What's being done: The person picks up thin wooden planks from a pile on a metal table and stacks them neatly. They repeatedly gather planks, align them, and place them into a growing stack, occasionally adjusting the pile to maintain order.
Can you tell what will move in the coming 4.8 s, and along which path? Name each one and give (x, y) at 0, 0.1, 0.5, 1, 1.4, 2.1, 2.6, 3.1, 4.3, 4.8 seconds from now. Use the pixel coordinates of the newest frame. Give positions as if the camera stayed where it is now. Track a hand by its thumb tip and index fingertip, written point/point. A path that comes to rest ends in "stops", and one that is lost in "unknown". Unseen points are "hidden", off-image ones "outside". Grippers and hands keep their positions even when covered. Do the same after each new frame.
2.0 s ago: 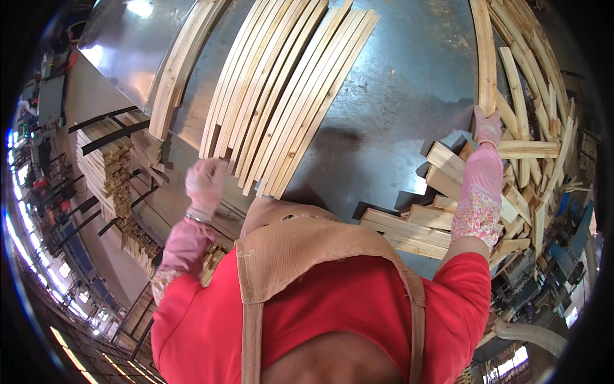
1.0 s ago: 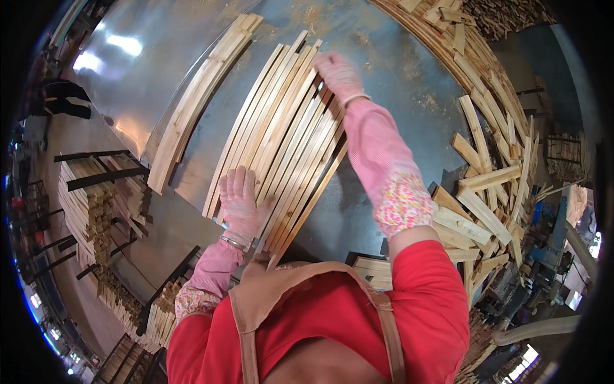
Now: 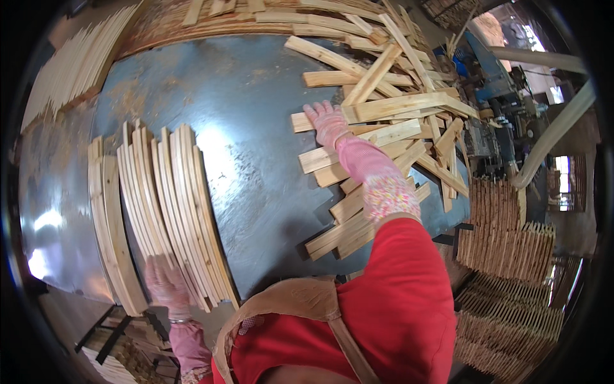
thin wooden plank: (341, 115) (338, 118) (310, 153) (264, 171) (218, 197) (217, 211) (247, 231) (247, 231) hidden hidden
thin wooden plank: (395, 106) (395, 106) (370, 122) (322, 138) (206, 213) hidden hidden hidden hidden hidden
thin wooden plank: hidden hidden (383, 187) (383, 187) (383, 187) (392, 185) (338, 174) (309, 198) (225, 205) (218, 180)
thin wooden plank: (353, 226) (353, 226) (353, 226) (353, 226) (353, 226) (353, 226) (372, 213) (313, 201) (223, 212) (219, 182)
thin wooden plank: (372, 75) (372, 75) (372, 75) (372, 75) (372, 75) (372, 75) hidden hidden (320, 112) (284, 179)
left hand: (174, 267)/(156, 256) (202, 249)/(186, 233) (284, 225)/(269, 195) (262, 230)/(263, 217) (239, 266)/(231, 255) (241, 260)/(216, 244) (318, 205)/(307, 202) (316, 216)/(304, 207) (229, 224)/(204, 208) (236, 226)/(222, 206)
right hand: (314, 124)/(305, 107) (316, 131)/(308, 115) (357, 138)/(340, 114) (311, 99)/(308, 107) (217, 207)/(207, 200) (371, 179)/(370, 161) (372, 205)/(367, 184) (332, 210)/(325, 202) (307, 131)/(295, 121) (279, 184)/(272, 172)

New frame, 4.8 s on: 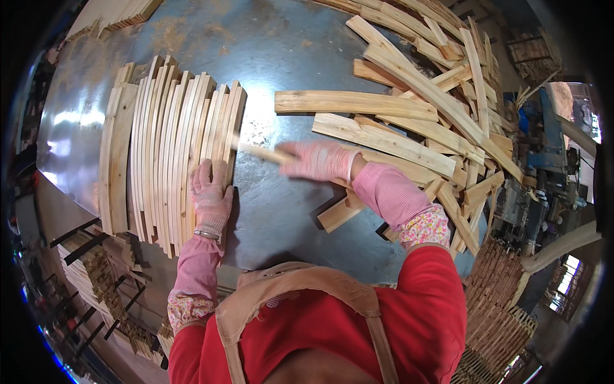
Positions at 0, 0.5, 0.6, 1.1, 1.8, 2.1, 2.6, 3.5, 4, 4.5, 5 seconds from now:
thin wooden plank: (293, 161) (240, 131) (241, 140) (241, 140) (241, 140) (241, 140) hidden hidden hidden hidden hidden
thin wooden plank: (355, 103) (355, 103) (355, 99) (284, 147) (270, 159) (245, 156) (244, 153) hidden hidden hidden hidden
thin wooden plank: (427, 91) (427, 91) (427, 91) (348, 62) (293, 166) (255, 162) (254, 155) hidden hidden hidden hidden
thin wooden plank: (384, 142) (384, 142) (384, 142) (384, 142) (384, 142) (384, 142) (412, 172) (178, 164) (108, 149) (109, 157) (104, 162)
thin wooden plank: hidden hidden hidden hidden hidden hidden (455, 188) (192, 171) (307, 111) (282, 176) (253, 161)
thin wooden plank: hidden hidden hidden hidden hidden hidden hidden hidden hidden (302, 56) (276, 51)
left hand: (229, 188)/(222, 164) (239, 192)/(221, 160) (253, 184)/(236, 154) (286, 178)/(279, 170) (263, 220)/(248, 202) (246, 232)/(235, 209) (245, 230)/(235, 208) (179, 173)/(180, 146) (115, 167)/(101, 166) (133, 186)/(114, 174) (119, 191)/(111, 182)
right hand: (280, 167)/(282, 149) (330, 108)/(326, 86) (347, 103)/(350, 84) (355, 95)/(366, 69) (278, 190)/(284, 181) (275, 170)/(283, 147) (372, 210)/(381, 199) (250, 160)/(236, 140) (349, 97)/(345, 104) (305, 185)/(315, 178) (301, 108)/(307, 79)

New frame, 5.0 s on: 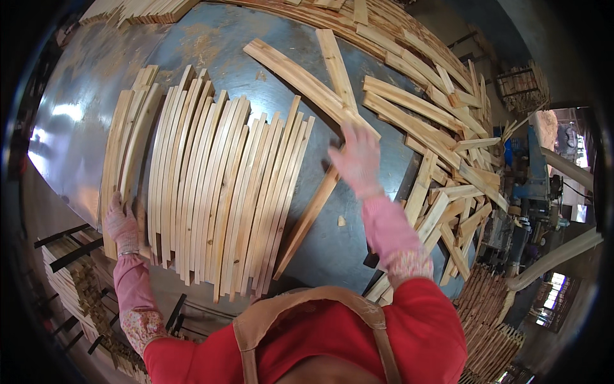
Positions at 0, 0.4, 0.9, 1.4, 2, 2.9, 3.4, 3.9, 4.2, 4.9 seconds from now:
bundle of thin wooden planks: (225, 187) (225, 187) (225, 187) (224, 188) (229, 189) (252, 203) (248, 199) (203, 98) (218, 230) (213, 198)
thin wooden plank: (311, 213) (311, 213) (300, 207) (293, 202) (293, 202) hidden hidden hidden hidden hidden
thin wooden plank: (315, 88) (345, 70) (313, 170) (302, 200) (302, 200) hidden hidden hidden hidden hidden
thin wooden plank: (135, 158) (177, 175) (189, 160) (152, 163) (154, 162) hidden hidden hidden hidden hidden
left hand: (126, 205)/(116, 194) (171, 226)/(168, 215) (181, 207)/(180, 203) (149, 196)/(144, 195) (151, 197)/(143, 195) (178, 196)/(177, 180) (164, 207)/(173, 184) (98, 166)/(97, 139) (162, 233)/(158, 212) (128, 194)/(110, 174)
right hand: (336, 148)/(346, 122) (357, 121)/(368, 100) (294, 210)/(309, 198) (315, 168)/(326, 147) (331, 183)/(340, 164) (307, 164)/(324, 150) (332, 176)/(336, 155) (369, 156)/(373, 129) (314, 243)/(297, 229) (280, 237)/(282, 230)

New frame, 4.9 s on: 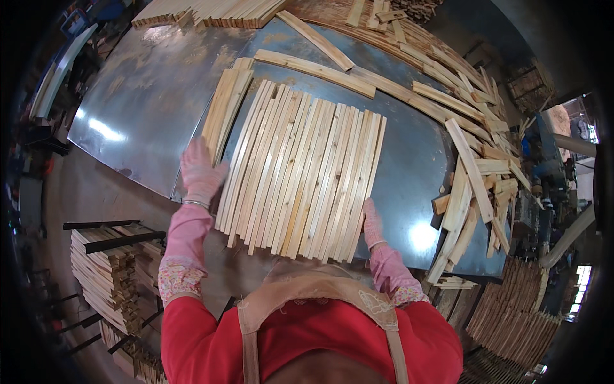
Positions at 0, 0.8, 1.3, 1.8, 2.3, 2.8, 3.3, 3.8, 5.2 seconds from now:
bundle of thin wooden planks: (302, 173) (238, 150) (215, 140) (176, 126) (166, 122) stops
thin wooden plank: (216, 115) (174, 123) (154, 118) (121, 110) (115, 108) (139, 104) hidden hidden hidden
thin wooden plank: (315, 71) (315, 71) (315, 71) (315, 71) (315, 71) (315, 71) (282, 73) (253, 93) (337, 153)
thin wooden plank: (317, 39) (317, 39) (317, 39) (317, 39) (317, 39) (317, 39) (317, 39) (303, 55) (347, 154)
left hand: (222, 160)/(203, 140) (169, 141)/(173, 144) (147, 133)/(153, 129) (115, 126)/(119, 120) (124, 142)/(114, 122) (132, 151)/(121, 130) (239, 118)/(244, 112) (262, 108)/(263, 116) (336, 174)/(331, 178)
right hand: (368, 199)/(362, 201) (289, 157)/(303, 158) (263, 145)/(281, 150) (205, 136)/(233, 133) (181, 131)/(213, 121) (184, 135)/(205, 124) (293, 85)/(301, 76) (307, 73)/(312, 72) (359, 142)/(357, 142)

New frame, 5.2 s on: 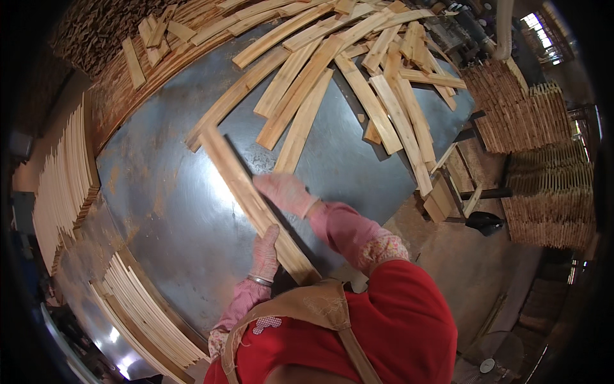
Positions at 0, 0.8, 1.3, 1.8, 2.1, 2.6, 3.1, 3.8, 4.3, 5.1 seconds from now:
thin wooden plank: (254, 206) (249, 174) (232, 224) (173, 286) (176, 282) (166, 288) hidden hidden hidden hidden
thin wooden plank: (261, 202) (257, 172) (237, 226) (174, 284) (177, 281) (165, 285) hidden hidden hidden hidden
thin wooden plank: (304, 122) (307, 128) (245, 212) (169, 276) (176, 269) (163, 277) (164, 273) hidden hidden hidden
thin wooden plank: (235, 94) (235, 94) (235, 94) (235, 94) (181, 163) (186, 225) (172, 279) (161, 282) (135, 338) hidden
thin wooden plank: hidden hidden hidden hidden hidden hidden hidden hidden (164, 216) (171, 188)
left hand: (273, 226)/(273, 223) (265, 224)/(247, 219) (223, 244)/(244, 249) (211, 318)/(186, 318) (219, 318)/(196, 317) (209, 320)/(188, 320) (226, 311)/(204, 308) (217, 329)/(195, 329) (150, 338)/(145, 340) (200, 328)/(184, 319)
right hand: (257, 185)/(257, 179) (282, 159)/(297, 133) (247, 238)/(248, 212) (227, 274)/(225, 258) (169, 198)/(175, 203) (186, 256)/(184, 240) (190, 288)/(191, 286) (165, 305)/(172, 309) (174, 296)/(161, 275) (176, 197)/(162, 181)

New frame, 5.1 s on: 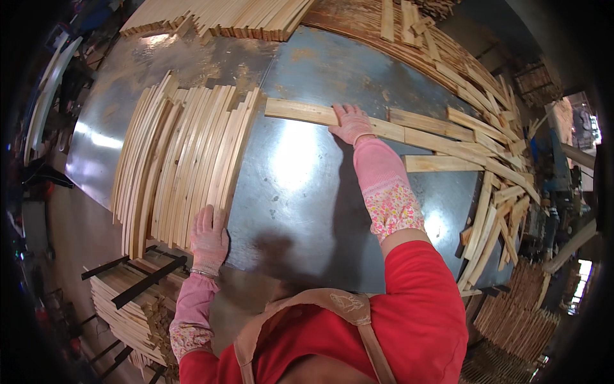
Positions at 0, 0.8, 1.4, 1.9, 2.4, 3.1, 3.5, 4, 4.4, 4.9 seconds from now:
thin wooden plank: (336, 118) (380, 144) (387, 226) (455, 219) (474, 222) (463, 221) (459, 227) (424, 216) (339, 202) (276, 204)
thin wooden plank: hidden (479, 214) (479, 214) (474, 212) (457, 223) (452, 219) (454, 224) (411, 210) (345, 197) (284, 202)
thin wooden plank: hidden (475, 253) (475, 253) (475, 253) (487, 231) (458, 228) (456, 234) hidden hidden hidden
thin wooden plank: hidden hidden (492, 224) (492, 224) (492, 224) (491, 229) (470, 230) (473, 227) (372, 195) (286, 196)
left hand: (222, 232)/(220, 210) (215, 232)/(208, 211) (319, 259)/(325, 232) (424, 237)/(419, 214) (437, 245)/(433, 233) (436, 234)/(432, 235) (440, 237)/(436, 236) (392, 239)/(392, 230) (341, 240)/(334, 216) (282, 272)/(259, 255)
right hand: (334, 128)/(336, 106) (342, 147)/(356, 126) (433, 217)/(439, 211) (452, 234)/(455, 233) (468, 251)/(471, 246) (469, 236)/(475, 229) (449, 245)/(441, 235) (451, 255)/(453, 248) (367, 232)/(364, 220) (294, 108)/(322, 89)

